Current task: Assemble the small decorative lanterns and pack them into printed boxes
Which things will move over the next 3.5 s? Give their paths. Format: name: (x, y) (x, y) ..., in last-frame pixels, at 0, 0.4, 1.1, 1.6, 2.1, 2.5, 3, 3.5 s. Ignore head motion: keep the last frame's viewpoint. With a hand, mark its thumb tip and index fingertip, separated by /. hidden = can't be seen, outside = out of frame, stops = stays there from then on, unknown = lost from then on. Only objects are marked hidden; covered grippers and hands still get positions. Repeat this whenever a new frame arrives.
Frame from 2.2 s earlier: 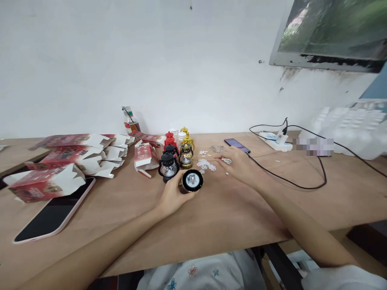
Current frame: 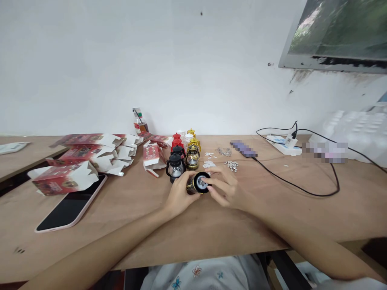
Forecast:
small white battery cover: hidden hidden hidden hidden (216, 184) (216, 185) (211, 184) (203, 184)
right hand: (211, 186)/(203, 182) (206, 191)/(199, 178) (221, 172)/(214, 169) (218, 175)/(214, 172) (211, 177)/(213, 179) (218, 188)/(214, 188) (219, 176)/(214, 178) (209, 188)/(204, 191)

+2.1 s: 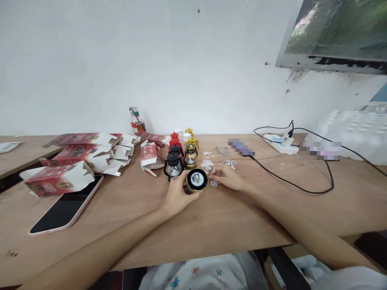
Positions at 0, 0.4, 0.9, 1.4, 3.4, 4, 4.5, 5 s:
bronze-gold mini lantern: (195, 181) (195, 181) (197, 183) (197, 184) (191, 192) (197, 188) (194, 187) (194, 185)
small white battery cover: (214, 183) (214, 183) (209, 183) (201, 183) (193, 192) (200, 187) (197, 186) (197, 184)
left hand: (201, 189)/(195, 174) (201, 190)/(196, 174) (198, 192)/(197, 176) (197, 193)/(197, 177) (195, 198)/(195, 183) (197, 197)/(197, 181) (201, 194)/(198, 178) (201, 192)/(200, 176)
right hand: (209, 176)/(211, 178) (216, 187)/(213, 187) (217, 175)/(212, 177) (208, 187)/(203, 191) unknown

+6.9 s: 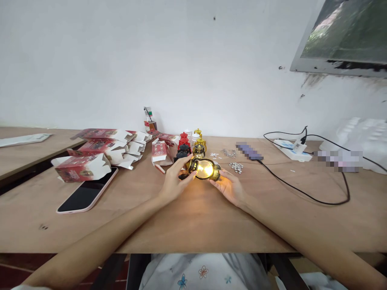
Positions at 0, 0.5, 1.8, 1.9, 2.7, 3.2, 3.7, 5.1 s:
bronze-gold mini lantern: (204, 169) (202, 175) (201, 175) (201, 175) (201, 174) (201, 175) (201, 175) (203, 179)
left hand: (195, 172)/(194, 155) (203, 185)/(199, 165) (204, 188)/(199, 171) (204, 187)/(199, 170) (197, 181)/(199, 165) (198, 182)/(199, 165) (199, 183)/(200, 166) (198, 186)/(200, 169)
right hand: (218, 172)/(217, 169) (216, 176)/(218, 169) (221, 153)/(219, 153) (221, 154)/(220, 154) (216, 162)/(224, 156) (211, 172)/(214, 170) (211, 173)/(213, 174) (212, 175)/(210, 178)

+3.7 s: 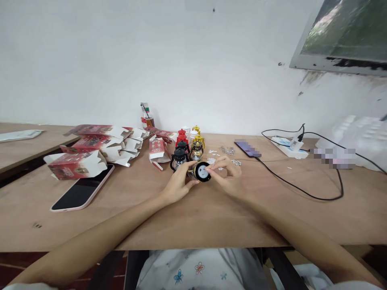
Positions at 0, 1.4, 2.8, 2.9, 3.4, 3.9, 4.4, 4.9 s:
left hand: (197, 180)/(198, 163) (196, 183)/(198, 166) (198, 175)/(185, 162) (198, 175)/(184, 157) (201, 181)/(196, 162) (206, 188)/(202, 171) stops
right hand: (209, 170)/(211, 171) (209, 173)/(208, 175) (208, 170)/(205, 167) (210, 169)/(204, 169) (197, 192)/(193, 174) (213, 185)/(205, 171) (228, 152)/(227, 154) (230, 152)/(228, 153)

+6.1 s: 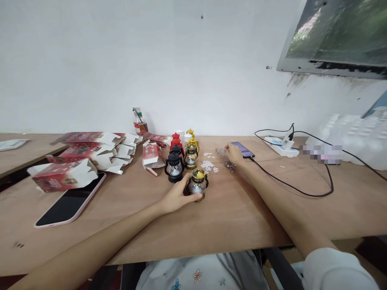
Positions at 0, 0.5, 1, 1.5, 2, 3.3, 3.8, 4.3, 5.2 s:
small metal hanging ring: (226, 150) (231, 140) (212, 164) (211, 166) (212, 166) (213, 172) (213, 174) (215, 174) hidden
left hand: (202, 195)/(200, 175) (199, 186)/(197, 171) unknown
right hand: (225, 149)/(224, 150) (233, 133)/(231, 134) (213, 161)/(212, 162) (212, 162)/(211, 165) (214, 161)/(215, 164) (212, 164)/(213, 168) (208, 167)/(211, 171) (210, 165)/(214, 170) (196, 191)/(199, 168)

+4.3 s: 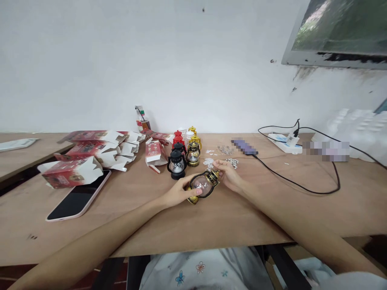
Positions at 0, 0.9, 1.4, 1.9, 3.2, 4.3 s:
bronze-gold mini lantern: (202, 185) (204, 179) (217, 170) (215, 174) stops
red printed cardboard box: (154, 152) (154, 152) (154, 152) (153, 150) (196, 97) (211, 124)
left hand: (205, 193)/(207, 176) (205, 197)/(204, 175) (156, 148)/(148, 139) (162, 149)/(146, 137) (204, 124)/(192, 76) (215, 142)/(218, 108)
right hand: (212, 162)/(216, 167) (198, 188)/(201, 165) (210, 170)/(215, 157) (214, 159)/(217, 148) (216, 110)/(204, 96) (229, 115)/(222, 126)

